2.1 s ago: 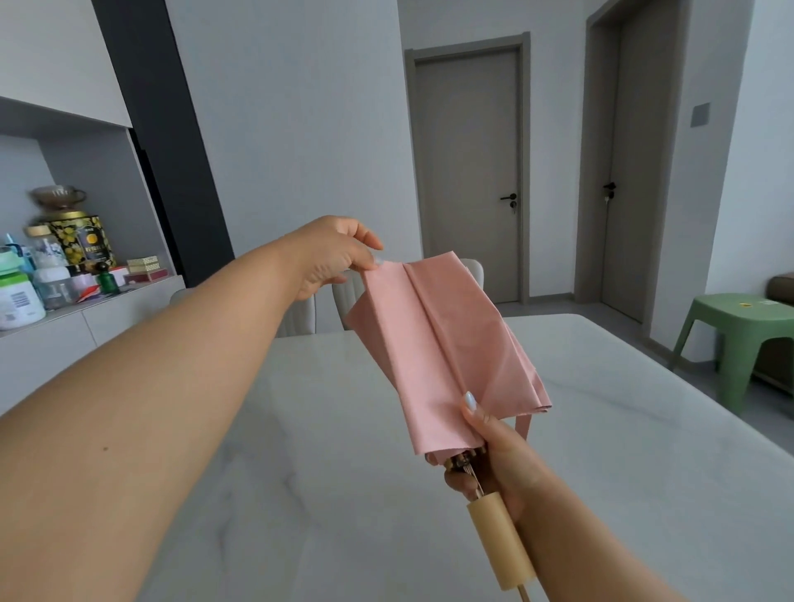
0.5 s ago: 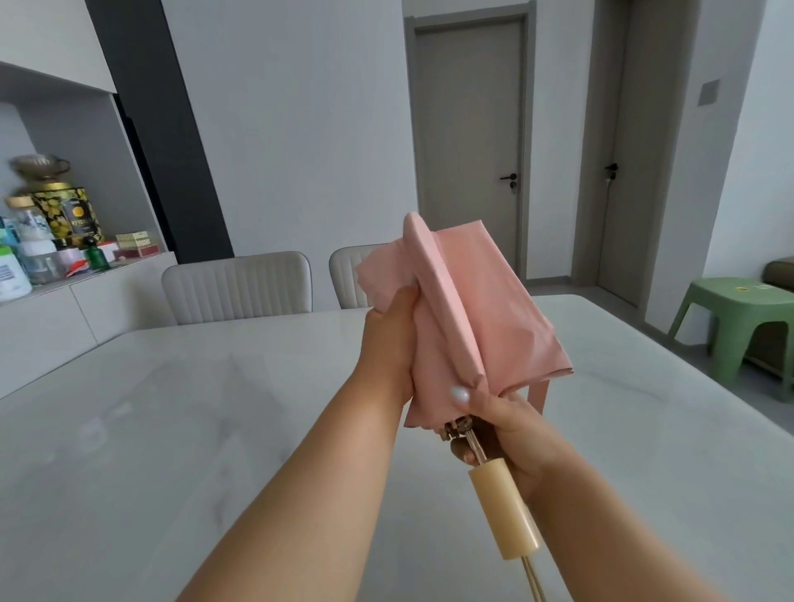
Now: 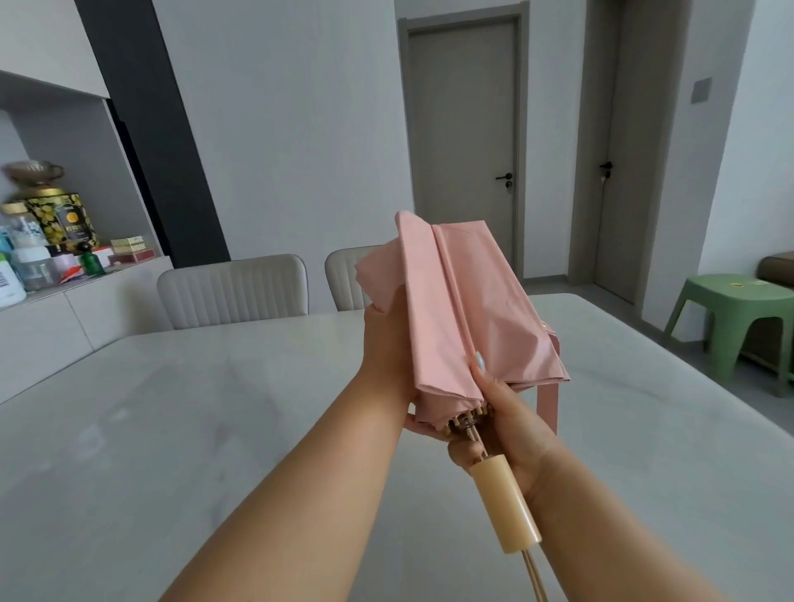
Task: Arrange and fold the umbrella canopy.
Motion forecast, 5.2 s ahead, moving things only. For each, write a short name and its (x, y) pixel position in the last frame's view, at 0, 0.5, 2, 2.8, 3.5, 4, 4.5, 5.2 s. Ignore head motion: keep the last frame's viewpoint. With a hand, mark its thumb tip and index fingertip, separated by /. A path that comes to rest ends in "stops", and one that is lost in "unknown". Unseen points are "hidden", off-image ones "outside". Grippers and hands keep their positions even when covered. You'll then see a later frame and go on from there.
pink folding umbrella: (454, 341) (459, 336) (442, 348) (445, 346) (453, 347) (457, 343) (461, 340) (411, 315)
right hand: (464, 367)/(416, 383) (463, 378)/(441, 393) (447, 393)/(418, 397) (453, 369)/(427, 394) (451, 367)/(442, 402) (450, 366)/(443, 399) (455, 362)/(433, 387) (453, 361)/(414, 395)

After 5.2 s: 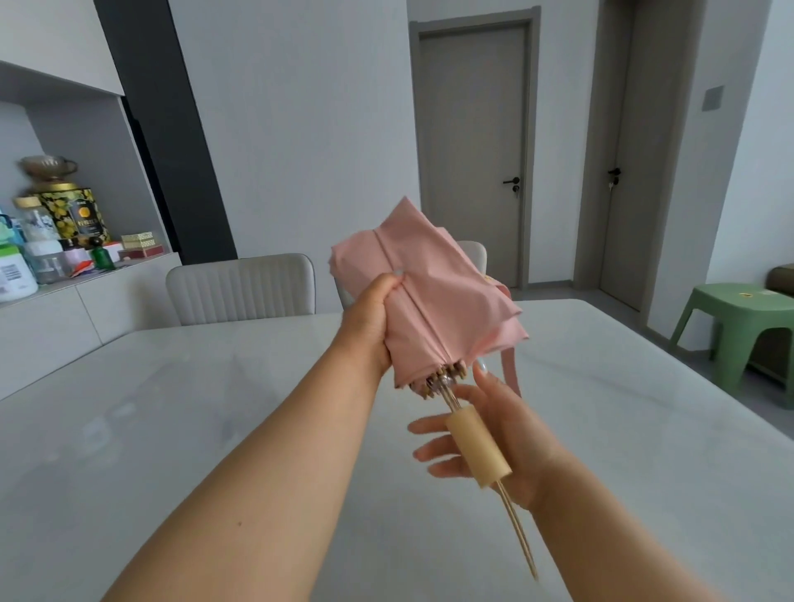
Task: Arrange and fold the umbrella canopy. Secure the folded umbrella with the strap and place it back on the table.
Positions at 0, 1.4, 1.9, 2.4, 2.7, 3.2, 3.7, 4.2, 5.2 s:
pink folding umbrella: (422, 317) (418, 329) (413, 337) (415, 336) (422, 340) (433, 349) (423, 345) (431, 387) (422, 362)
left hand: (409, 274)/(405, 286) (418, 306)/(444, 295) (429, 318)/(443, 318) (422, 321)/(446, 328) (442, 321)/(456, 334) (461, 342)/(460, 344) (449, 352)/(459, 345) (432, 412)/(463, 408) (426, 383)/(440, 390)
right hand: (465, 363)/(424, 396) (420, 448)/(452, 437) (424, 444)/(433, 441) (407, 455)/(420, 451) (422, 455)/(438, 444) (418, 457)/(426, 458) (415, 427)/(420, 454) (464, 380)/(448, 411) (459, 399)/(458, 424)

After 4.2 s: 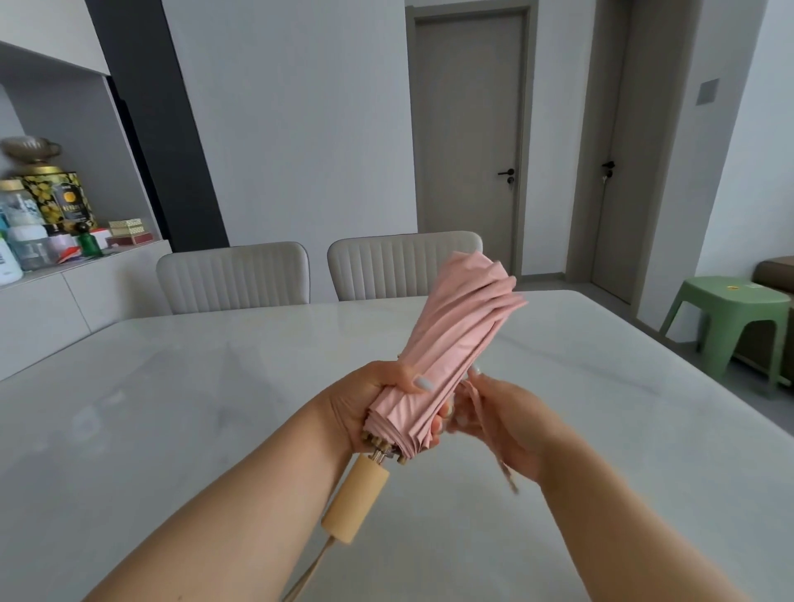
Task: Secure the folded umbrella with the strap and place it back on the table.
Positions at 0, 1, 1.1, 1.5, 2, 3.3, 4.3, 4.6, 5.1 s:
pink folding umbrella: (431, 375) (422, 351) (407, 352) (419, 381) (417, 410) (420, 433) (402, 413) (351, 428) (263, 404)
left hand: (434, 399)/(463, 396) (426, 371)/(440, 378) (410, 380)/(406, 370) (413, 426)/(386, 385) (406, 443)/(395, 431) (428, 456)/(407, 425) (388, 418)/(391, 396) (365, 450)/(355, 410) (271, 417)/(262, 394)
right hand: (463, 369)/(448, 399) (458, 387)/(457, 412) (460, 400)/(450, 419) (434, 437)/(422, 432) (429, 431)/(412, 433) (413, 426)/(441, 411) (470, 438)/(449, 403) (419, 405)/(401, 383) (312, 383)/(312, 358)

